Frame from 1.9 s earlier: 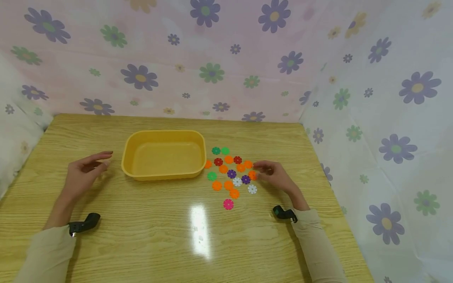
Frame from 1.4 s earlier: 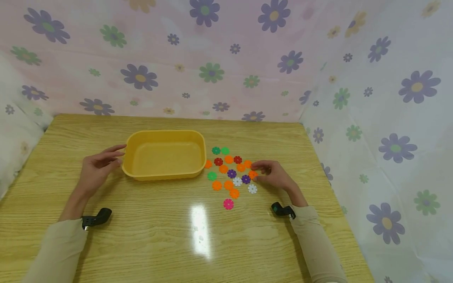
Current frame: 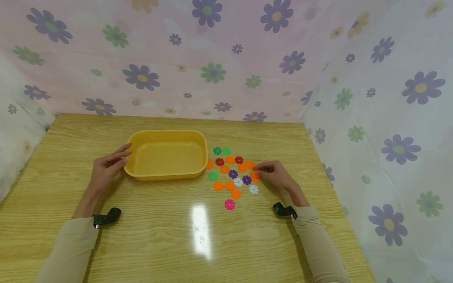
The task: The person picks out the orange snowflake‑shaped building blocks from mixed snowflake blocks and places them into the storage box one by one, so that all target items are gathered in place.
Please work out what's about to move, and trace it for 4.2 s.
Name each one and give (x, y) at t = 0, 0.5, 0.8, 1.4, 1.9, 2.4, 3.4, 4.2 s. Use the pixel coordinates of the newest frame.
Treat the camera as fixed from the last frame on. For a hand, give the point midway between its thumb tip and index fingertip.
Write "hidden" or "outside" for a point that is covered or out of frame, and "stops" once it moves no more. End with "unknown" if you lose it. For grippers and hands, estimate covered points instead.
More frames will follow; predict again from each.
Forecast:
orange snowflake block: (255, 174) (256, 171) (252, 172) (242, 169) (231, 174) (219, 174) (187, 168) (166, 155)
right hand: (260, 172) (260, 168) (256, 168) (245, 170) (233, 176) (221, 176) (191, 171) (171, 156)

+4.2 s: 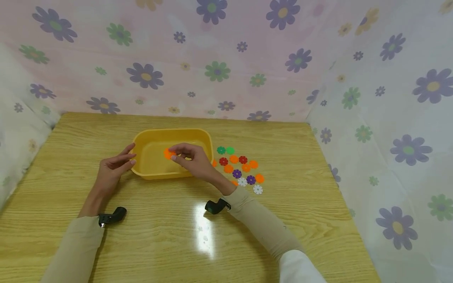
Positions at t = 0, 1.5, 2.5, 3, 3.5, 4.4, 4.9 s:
orange snowflake block: (170, 154) (162, 157) (158, 158) (157, 153) (154, 149) stops
right hand: (174, 155) (165, 156) (162, 156) (160, 153) (157, 149) stops

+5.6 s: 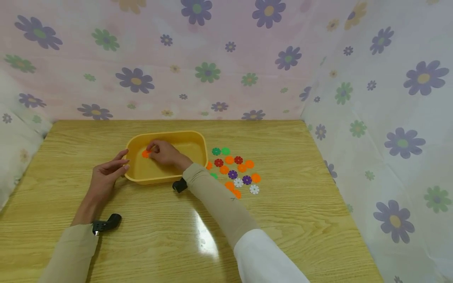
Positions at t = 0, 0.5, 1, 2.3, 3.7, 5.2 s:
right hand: (150, 153) (146, 147) (207, 112) (253, 165) (255, 160) (256, 160)

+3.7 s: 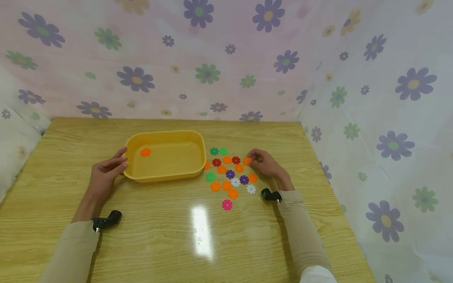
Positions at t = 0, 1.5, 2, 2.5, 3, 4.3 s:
orange snowflake block: (248, 161) (248, 162) (247, 162) (245, 162) (237, 158) (178, 148)
right hand: (252, 161) (253, 160) (251, 163) (250, 162) (241, 158) (181, 148)

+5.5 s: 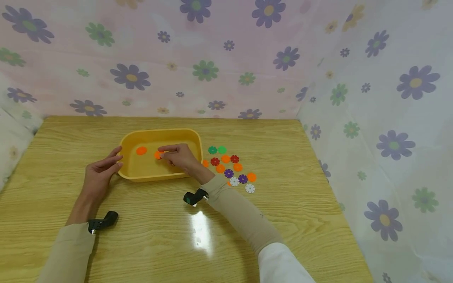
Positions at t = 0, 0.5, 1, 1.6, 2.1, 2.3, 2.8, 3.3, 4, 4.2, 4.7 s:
orange snowflake block: (159, 155) (158, 160) (158, 165) (156, 163) (154, 156) (154, 154) stops
right hand: (163, 153) (161, 159) (160, 163) (158, 162) (155, 156) (155, 154) (155, 153) (153, 152) (153, 151) (154, 149) (155, 141)

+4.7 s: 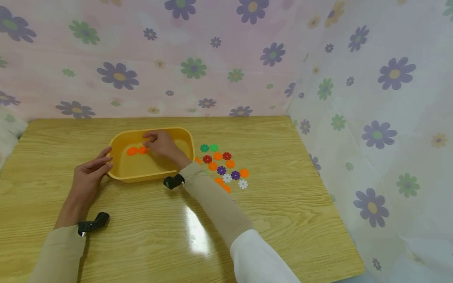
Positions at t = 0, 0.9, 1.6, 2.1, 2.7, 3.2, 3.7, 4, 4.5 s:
orange snowflake block: (218, 156) (218, 156) (218, 156) (218, 156) (219, 155) (219, 154) (219, 154) (217, 152) (208, 136)
right hand: (145, 141) (210, 142) (221, 156) (221, 154) (221, 157) (220, 152) (222, 150) (221, 148) (212, 138)

